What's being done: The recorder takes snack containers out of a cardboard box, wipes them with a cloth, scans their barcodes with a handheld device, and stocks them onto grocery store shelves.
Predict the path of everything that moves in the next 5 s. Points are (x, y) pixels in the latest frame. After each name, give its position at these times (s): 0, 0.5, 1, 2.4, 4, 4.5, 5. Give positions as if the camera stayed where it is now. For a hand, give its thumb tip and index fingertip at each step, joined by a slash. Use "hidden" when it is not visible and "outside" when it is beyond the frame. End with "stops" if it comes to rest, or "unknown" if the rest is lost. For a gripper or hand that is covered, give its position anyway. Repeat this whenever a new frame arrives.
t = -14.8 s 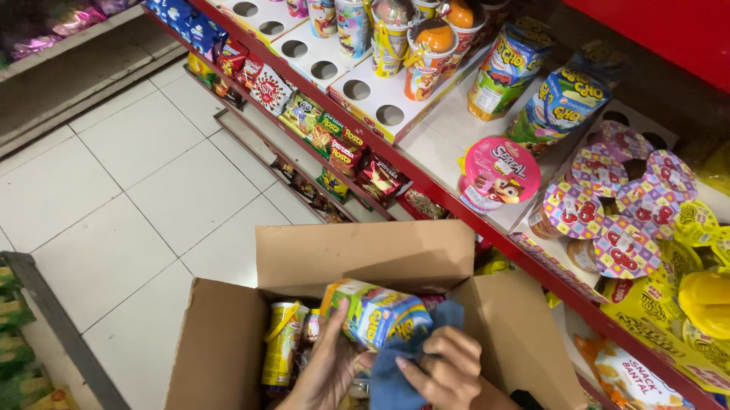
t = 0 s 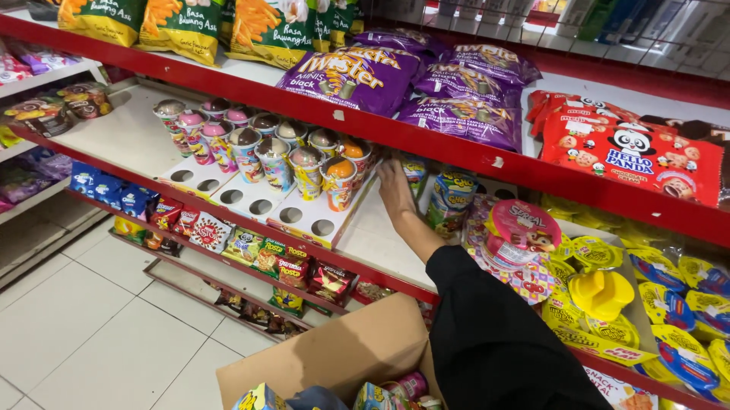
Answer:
blue Cho Cho hexagonal snack box: hidden hidden outside (393, 245) (400, 207) stops
right hand: (395, 196)/(385, 174) (379, 219)/(375, 211) outside/(316, 366) (393, 254)/(421, 207) (379, 255)/(400, 246) outside/(340, 383) outside/(449, 405)

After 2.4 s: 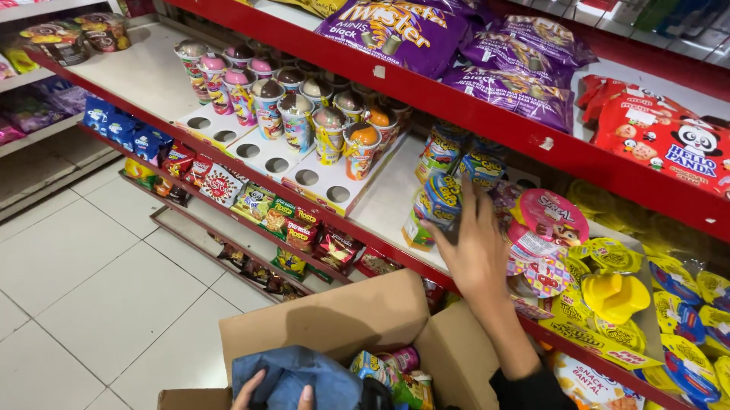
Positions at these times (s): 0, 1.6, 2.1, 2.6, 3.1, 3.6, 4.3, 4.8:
blue Cho Cho hexagonal snack box: (433, 212) (447, 174) stops
blue Cho Cho hexagonal snack box: (388, 378) (388, 378) (388, 378) (388, 378) (410, 374) (375, 358) (288, 362) (325, 388)
blue cloth: (297, 380) (299, 396) (359, 398) (443, 394) (472, 379) (475, 342) (310, 404) (363, 343)
left hand: (305, 380)/(266, 367) (307, 403)/(264, 390) (331, 404)/(309, 369) (360, 397)/(372, 363) (339, 381)/(367, 351) (356, 374)/(337, 316) (241, 360)/(266, 324) (285, 365)/(322, 354)
right hand: (427, 222)/(465, 177) (406, 224)/(428, 217) (370, 404)/(361, 340) (470, 395)/(454, 376) (498, 365)/(463, 380) (504, 336)/(478, 324) outside outside

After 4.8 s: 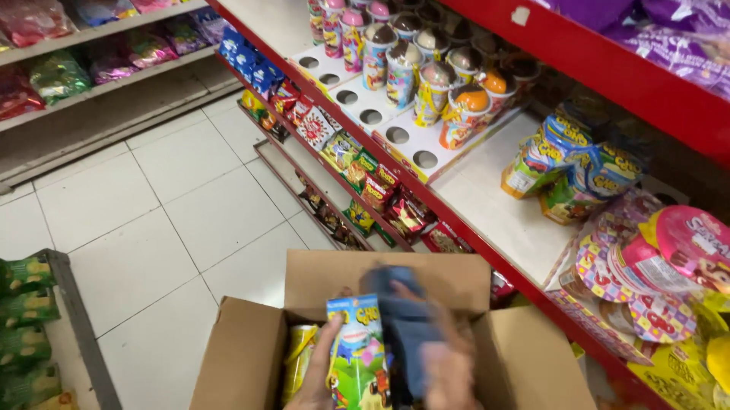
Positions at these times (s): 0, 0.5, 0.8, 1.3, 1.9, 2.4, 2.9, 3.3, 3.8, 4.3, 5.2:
blue Cho Cho hexagonal snack box: (357, 353) (327, 345) (369, 357) (352, 339) (414, 347) (421, 343) (357, 329) (372, 350) (366, 343) (378, 322) (376, 333)
blue cloth: (405, 325) (391, 407) (376, 333) (373, 373) (420, 358) (409, 398) (365, 371) (457, 402) (379, 357) (380, 387) (409, 401)
left hand: (328, 318)/(363, 320) (274, 310)/(312, 284) (312, 313)/(357, 309) (298, 311)/(326, 280) (390, 374)/(369, 322) (405, 385)/(370, 321) (322, 327)/(341, 310) (319, 317)/(368, 313) (323, 322)/(356, 322) (326, 320)/(370, 320) (326, 321)/(374, 319)
right hand: outside/(364, 383) outside/(398, 395) (417, 361)/(399, 328) outside/(364, 372) (405, 387)/(430, 329) (386, 399)/(409, 387) (365, 407)/(354, 366) outside/(462, 384) (397, 378)/(375, 346) outside/(381, 387) outside

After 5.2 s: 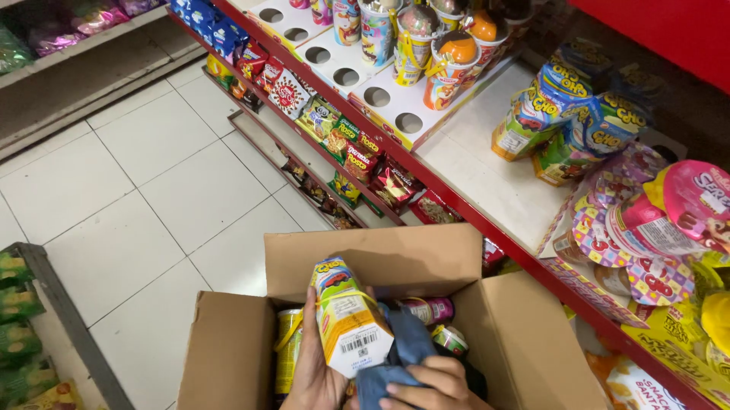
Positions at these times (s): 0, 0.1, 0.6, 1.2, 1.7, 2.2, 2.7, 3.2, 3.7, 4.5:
blue Cho Cho hexagonal snack box: (348, 315) (347, 314) (345, 319) (353, 328) (282, 316) (316, 349) (310, 322) (385, 316) (394, 314) (400, 320)
blue cloth: (399, 359) (412, 362) (385, 345) (402, 316) (383, 342) (388, 338) (399, 358) (418, 373) stops
left hand: (309, 290)/(359, 285) (306, 290)/(358, 285) (313, 296)/(354, 291) (346, 349)/(334, 305) (247, 313)/(267, 272) (353, 360)/(285, 317) (291, 319)/(294, 294) (392, 348)/(358, 283) (384, 354)/(359, 291) (397, 362)/(365, 309)
right hand: (393, 395)/(378, 399) (396, 395)/(388, 393) (387, 395)/(370, 391) (407, 366)/(406, 330) (402, 312)/(375, 309) (361, 350)/(357, 309) (383, 313)/(386, 288) (377, 354)/(402, 275) (447, 314)/(430, 269) (459, 288)/(421, 257)

